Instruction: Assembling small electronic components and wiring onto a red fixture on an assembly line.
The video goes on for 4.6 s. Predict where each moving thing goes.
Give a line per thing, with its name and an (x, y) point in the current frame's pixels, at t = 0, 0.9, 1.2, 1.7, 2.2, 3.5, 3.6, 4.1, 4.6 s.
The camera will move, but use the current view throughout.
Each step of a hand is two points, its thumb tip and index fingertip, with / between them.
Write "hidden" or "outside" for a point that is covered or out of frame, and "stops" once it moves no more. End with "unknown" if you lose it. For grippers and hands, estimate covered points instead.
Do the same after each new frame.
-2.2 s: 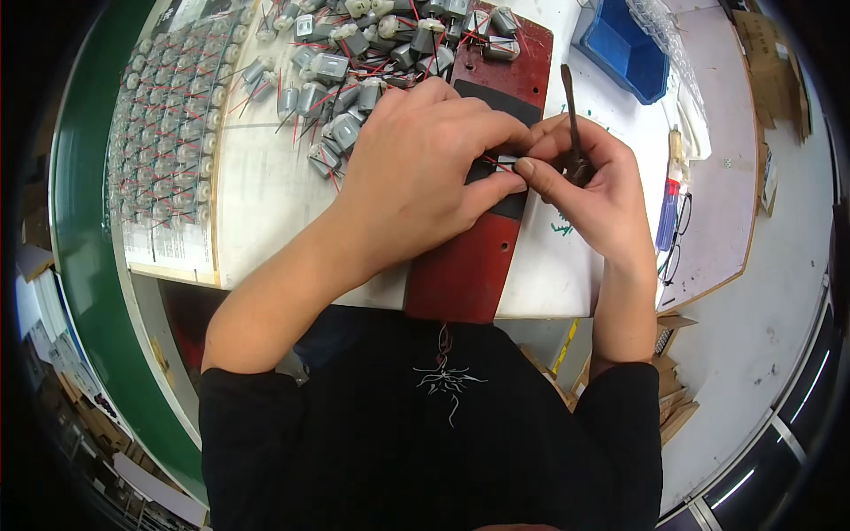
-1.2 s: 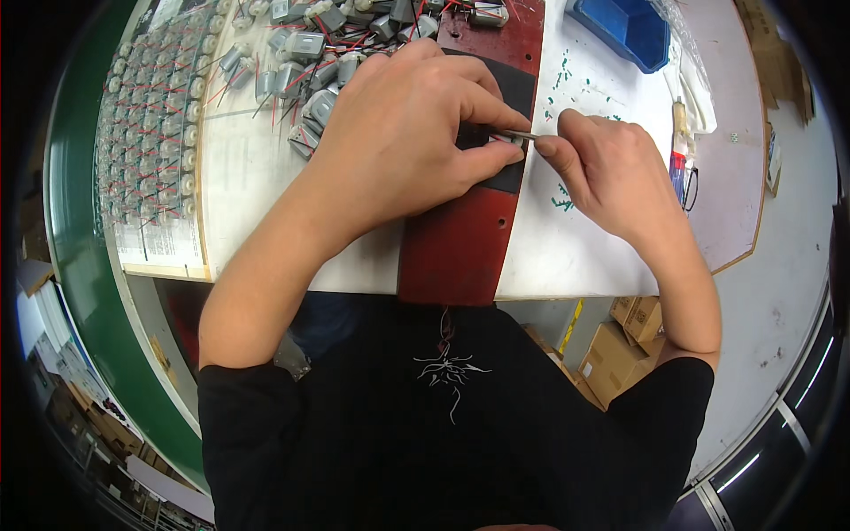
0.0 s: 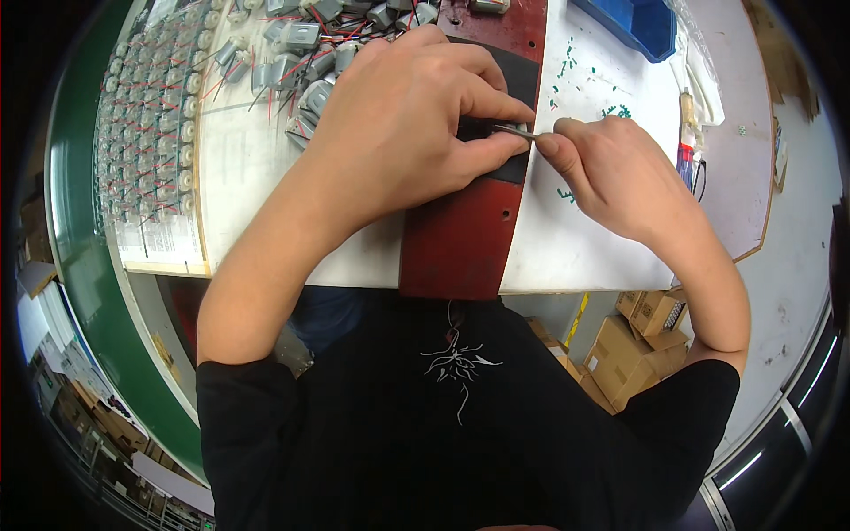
brown-handled screwdriver: (530, 135) (588, 117) (594, 20) (594, 96) (623, 106) (616, 55) (585, 100) (564, 88) (564, 85)
small grey motor with wires: (513, 129) (529, 98) (547, 21) (527, 24) stops
small grey motor with wires: (489, 4) (489, 4) (488, 21) (493, 124) stops
tiny green capacitor: hidden hidden hidden hidden (584, 88) (531, 109) (519, 121) (506, 122) (511, 123)
left hand: (497, 136)/(512, 107) (483, 14)/outside (477, 25)/outside (483, 136)/(486, 103) (486, 137)/(492, 102) (473, 134)/(487, 89) (470, 138)/(481, 89) (478, 134)/(480, 89) (484, 132)/(486, 91)
right hand: (538, 135)/(574, 161) (527, 118)/(528, 75) (551, 33)/(556, 6) (572, 125)/(583, 118) (583, 93)/(589, 82) (544, 102)/(539, 89) (533, 111)/(529, 100) (507, 124)/(509, 109) (512, 120)/(512, 111)

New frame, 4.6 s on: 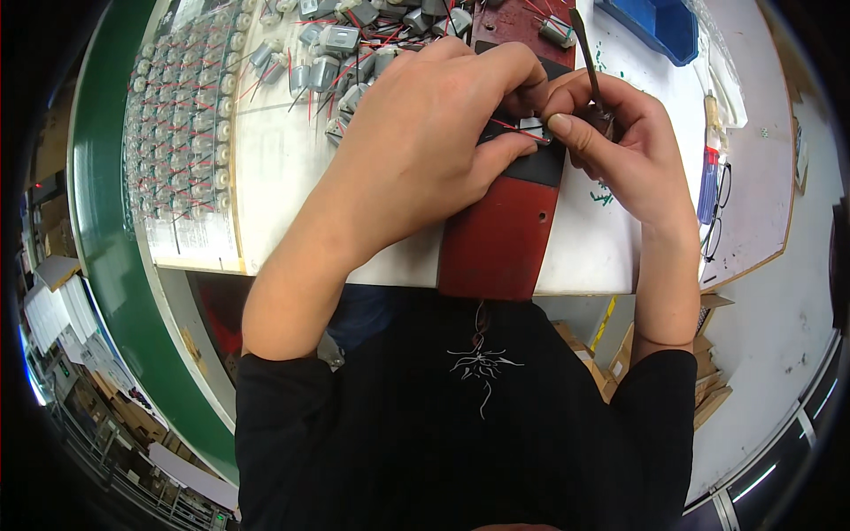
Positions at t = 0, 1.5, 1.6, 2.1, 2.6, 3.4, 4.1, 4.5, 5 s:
brown-handled screwdriver: (595, 93) (603, 97) (608, 97) (578, 132) (556, 123) (546, 133) (625, 15) outside (575, 203)
small grey motor with wires: (534, 130) (534, 127) (533, 128) (541, 133) (540, 130) (539, 133) (549, 77) stops
small grey motor with wires: hidden hidden hidden hidden hidden hidden hidden outside (517, 175)
left hand: (521, 138)/(523, 99) (536, 141)/(539, 102) (535, 141)/(539, 107) (534, 141)/(539, 114) (534, 140)/(541, 111) (527, 137)/(538, 111) outside (486, 9)/(463, 14) (501, 2)/(462, 5)
right hand: (546, 127)/(546, 118) (546, 128)/(554, 105) (553, 126)/(560, 105) (594, 137)/(616, 149) (565, 124)/(598, 143) (566, 134)/(578, 146) (575, 15)/(589, 9) outside (555, 193)/(563, 192)

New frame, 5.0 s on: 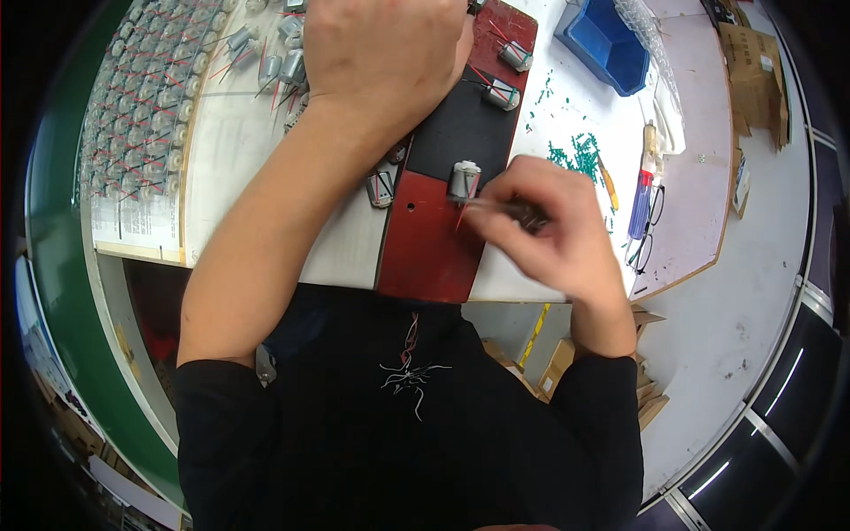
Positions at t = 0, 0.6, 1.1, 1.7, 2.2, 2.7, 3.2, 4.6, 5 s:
brown-handled screwdriver: (515, 211) (564, 128) (551, 137) (595, 114) (635, 105) (625, 147) (620, 161) (551, 127) (551, 124)
small grey motor with wires: (464, 181) (465, 177) (465, 177) (465, 177) (474, 195) hidden hidden (482, 203) (482, 203)
small grey motor with wires: (474, 5) outside outside (471, 138) (477, 136) hidden hidden (489, 150) (487, 147)
tiny green capacitor: hidden hidden hidden hidden (576, 82) (543, 160) (535, 166) (496, 151) hidden
left hand: (474, 23)/(437, 21) (472, 14)/(439, 17) (479, 7)/outside (431, 135)/(426, 117) (463, 211)/(436, 191) (493, 187)/(508, 149) (498, 188)/(516, 156) (464, 158)/(479, 128) (479, 160)/(485, 122)
right hand: (496, 202)/(504, 200) (548, 152)/(564, 144) (551, 157)/(560, 144) (567, 125)/(571, 115) (582, 102)/(580, 89) (540, 169)/(546, 148) (543, 176)/(550, 159) (498, 147)/(508, 136) (496, 146)/(505, 136)

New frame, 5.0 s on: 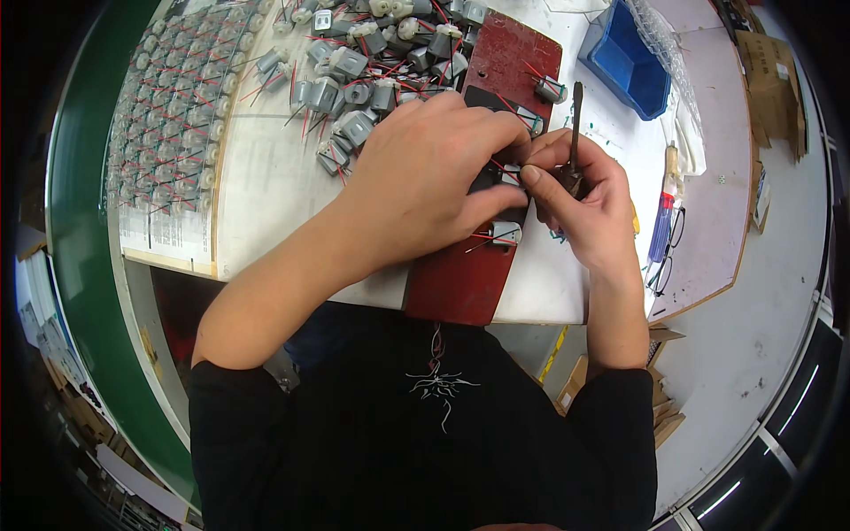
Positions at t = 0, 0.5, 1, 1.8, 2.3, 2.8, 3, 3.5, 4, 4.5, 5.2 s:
brown-handled screwdriver: (574, 153) (591, 150) (529, 171) (534, 174) (586, 157) (642, 159) (639, 158) (640, 175) (633, 203) (619, 148) (566, 141)
tiny green capacitor: hidden hidden hidden hidden hidden hidden (568, 177) (566, 192) (557, 220) (566, 171) (525, 178)
left hand: (504, 188)/(510, 151) (508, 186)/(523, 160) (505, 183)/(520, 162) (504, 184)/(518, 160) (508, 183)/(511, 157) (525, 187)/(527, 159) (543, 188)/(552, 161) (535, 195)/(542, 176) (533, 223)/(545, 199) (510, 189)/(526, 139) (493, 186)/(514, 135)
right hand: (520, 174)/(529, 163) (542, 170)/(551, 171) (547, 169)/(572, 188) (546, 175)/(558, 191) (525, 181)/(535, 165) (580, 171)/(581, 150) (574, 170)/(581, 148) (559, 204)/(580, 169) (553, 228)/(562, 203) (576, 168)/(575, 154) (524, 178)/(530, 159)

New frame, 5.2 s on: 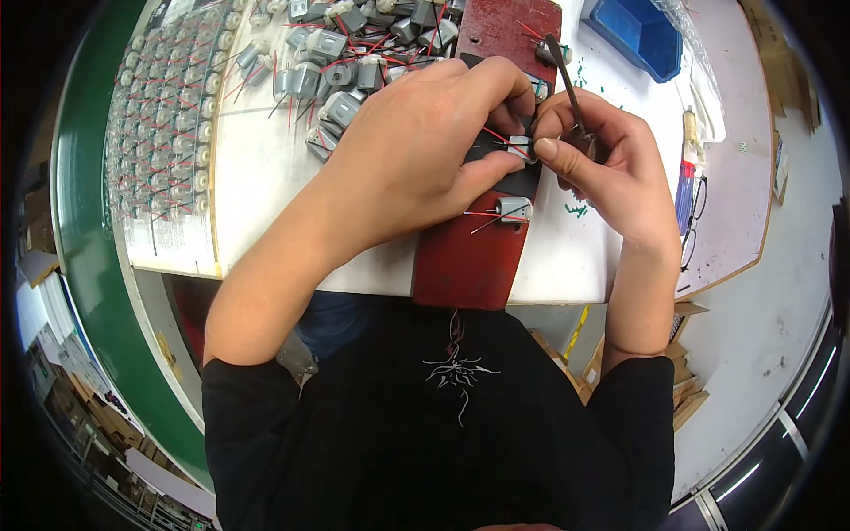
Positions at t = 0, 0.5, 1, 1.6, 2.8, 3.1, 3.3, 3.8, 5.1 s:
brown-handled screwdriver: (574, 106) (574, 108) (582, 109) (570, 151) (532, 154) (674, 120) (617, 120) (625, 99) (632, 139)
small grey motor with wires: (521, 149) (520, 148) (522, 148) (525, 150) (522, 150) (519, 114) (524, 100) stops
tiny green capacitor: hidden hidden hidden hidden hidden hidden hidden (601, 107) (556, 158)
left hand: (498, 159)/(515, 102) (498, 158)/(515, 107) (511, 160)/(525, 110) (521, 157)/(527, 131) (512, 161)/(523, 133) (503, 123)/(528, 96) (508, 111)/(531, 80) (493, 221)/(521, 185) (518, 162)/(534, 150)
right hand: (532, 149)/(537, 128) (527, 146)/(536, 125) (527, 147)/(542, 132) (569, 151)/(586, 171) (557, 149)/(582, 169) (627, 114)/(634, 112) (595, 142)/(602, 129) (601, 117)/(604, 110) (544, 173)/(547, 146)

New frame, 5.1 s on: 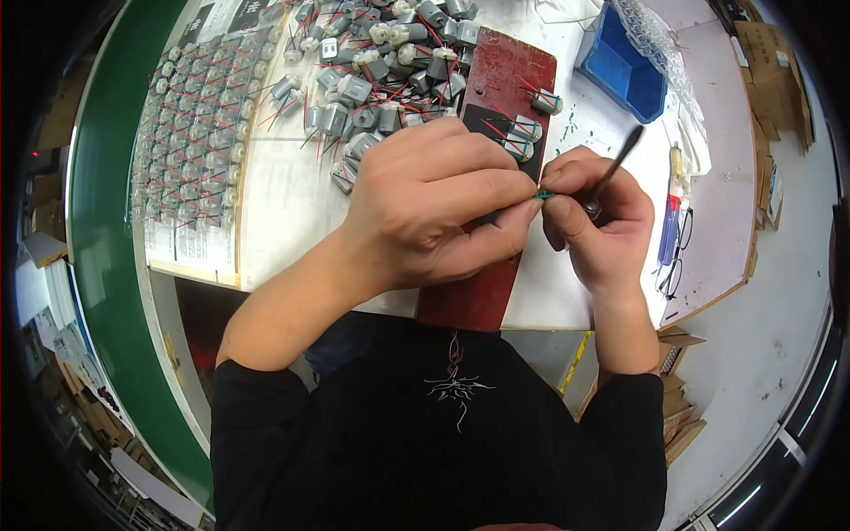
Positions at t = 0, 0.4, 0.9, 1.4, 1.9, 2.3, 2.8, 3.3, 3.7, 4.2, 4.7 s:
brown-handled screwdriver: (610, 177) (588, 157) (567, 163) (557, 162) (553, 162) (575, 171) (529, 188) (525, 189) (520, 197) (634, 139) (619, 142)
small grey motor with wires: hidden (510, 192) (513, 196) (509, 199) (511, 192) (516, 196) (514, 196) (515, 196) (516, 194) (511, 165) (525, 154)
tiny green capacitor: (543, 195) (536, 181) (524, 194) hidden hidden hidden hidden hidden hidden hidden hidden
left hand: (511, 199)/(524, 189) (498, 190)/(505, 168) (496, 200)/(496, 178) (496, 203)/(498, 178) (509, 205)/(508, 170) (507, 205)/(522, 179) (507, 203)/(517, 178) (504, 204)/(516, 181) (501, 206)/(518, 182) (497, 178)/(514, 138) (421, 108)/(417, 75)
right hand: (533, 208)/(537, 185) (544, 182)/(545, 166) (529, 197)/(533, 179) (527, 194)/(539, 183) (522, 189)/(534, 183) (553, 190)/(564, 188) (540, 188)/(572, 202) (523, 193)/(564, 216) (532, 201)/(566, 220) (606, 154)/(617, 149) (604, 153)/(612, 144)

